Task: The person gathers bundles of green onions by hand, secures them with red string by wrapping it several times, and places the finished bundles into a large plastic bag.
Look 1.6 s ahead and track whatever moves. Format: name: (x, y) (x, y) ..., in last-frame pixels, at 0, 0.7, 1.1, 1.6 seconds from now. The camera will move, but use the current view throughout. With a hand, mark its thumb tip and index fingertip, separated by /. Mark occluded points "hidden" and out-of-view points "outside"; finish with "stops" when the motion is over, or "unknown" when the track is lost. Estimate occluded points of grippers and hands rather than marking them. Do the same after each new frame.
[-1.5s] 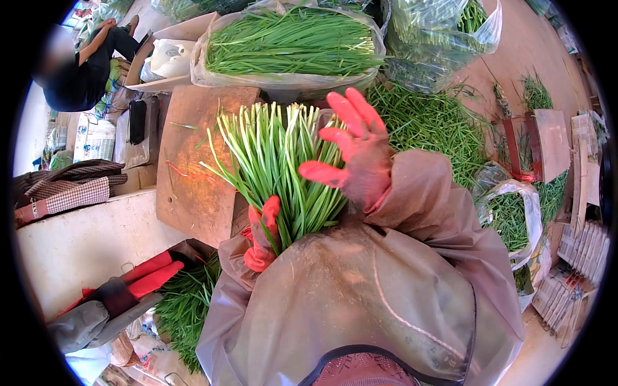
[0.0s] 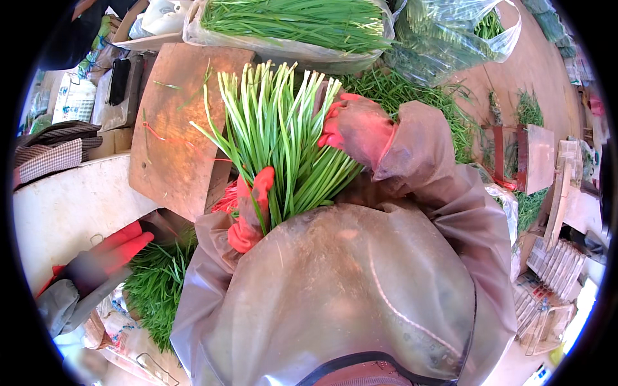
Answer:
left hand: (265, 174)/(270, 158) (271, 171)/(273, 156) (276, 167)/(269, 149) (281, 172)/(275, 151)
right hand: (333, 143)/(325, 139) (435, 119)/(439, 105) (301, 133)/(307, 118) (319, 131)/(324, 129)

